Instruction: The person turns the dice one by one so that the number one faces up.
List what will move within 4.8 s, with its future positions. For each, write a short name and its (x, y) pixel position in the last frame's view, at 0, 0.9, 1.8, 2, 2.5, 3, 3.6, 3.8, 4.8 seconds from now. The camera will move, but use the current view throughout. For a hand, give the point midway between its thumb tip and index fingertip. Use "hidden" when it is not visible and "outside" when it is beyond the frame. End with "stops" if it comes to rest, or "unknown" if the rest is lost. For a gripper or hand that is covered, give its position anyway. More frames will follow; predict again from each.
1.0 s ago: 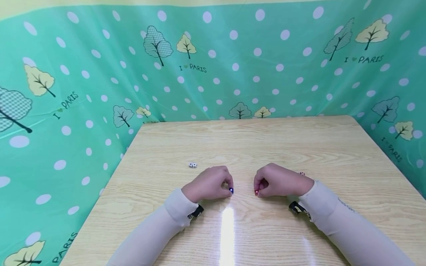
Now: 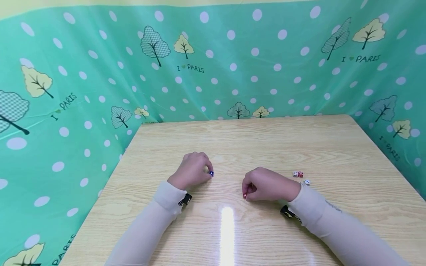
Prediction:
blue die: (211, 174) (196, 165) stops
red die: (245, 196) (240, 196) (237, 196) (236, 196) (236, 197) (236, 197) (236, 197) (236, 197) (231, 192)
left hand: (209, 177) (194, 167) (192, 168) (192, 168) (192, 167) (203, 171) (225, 192) (229, 196) (228, 196)
right hand: (245, 199) (239, 199) (236, 200) (236, 200) (235, 201) (244, 197) (263, 186) (271, 180) (289, 177)

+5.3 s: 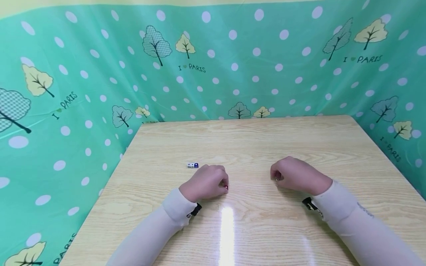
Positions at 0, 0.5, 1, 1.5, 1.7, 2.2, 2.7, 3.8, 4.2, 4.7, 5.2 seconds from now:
red die: (226, 188) (229, 189) (228, 189) (229, 190) (231, 191) (231, 191) (231, 191) (226, 188) (229, 191) (231, 192) (234, 192)
right hand: (276, 183) (263, 190) (266, 190) (264, 192) stops

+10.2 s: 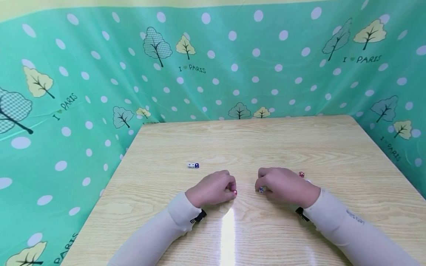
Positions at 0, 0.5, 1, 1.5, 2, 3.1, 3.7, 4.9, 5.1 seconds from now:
red die: (235, 192) (235, 193) (235, 193) (235, 193) hidden (229, 186) (225, 182) (212, 174) (210, 172)
white die: (261, 190) (259, 190) (259, 194) (260, 195) (260, 195) (257, 194) (256, 193) (249, 196) (248, 196)
right hand: (260, 195) (259, 194) (259, 197) (261, 197) (262, 197) (258, 197) (255, 197) (249, 198) (249, 199)

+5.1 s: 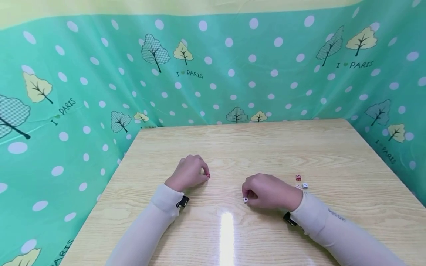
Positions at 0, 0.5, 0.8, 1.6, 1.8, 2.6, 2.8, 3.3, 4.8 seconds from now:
red die: (208, 176) (205, 174) (203, 173) (199, 171) stops
white die: (246, 199) (243, 201) (240, 202) (237, 203) stops
left hand: (206, 179) (202, 176) (201, 175) (197, 174) (197, 174) (196, 173) (195, 173) (197, 169) (232, 205)
right hand: (246, 202) (243, 204) (241, 204) (237, 206) (237, 206) (237, 206) (236, 206) (237, 206) (270, 188)

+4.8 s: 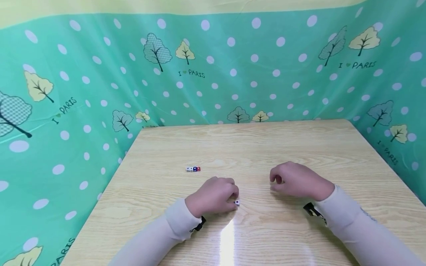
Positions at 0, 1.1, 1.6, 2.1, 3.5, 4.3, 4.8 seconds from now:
white die: (237, 202) (235, 200) (232, 198) stops
red die: hidden hidden hidden (282, 183) (268, 197) (267, 197) (263, 199)
left hand: (233, 205) (231, 204) (229, 202) (228, 200) stops
right hand: (271, 188) (298, 181) (292, 184) (283, 188) (269, 201) (267, 201) (263, 203)

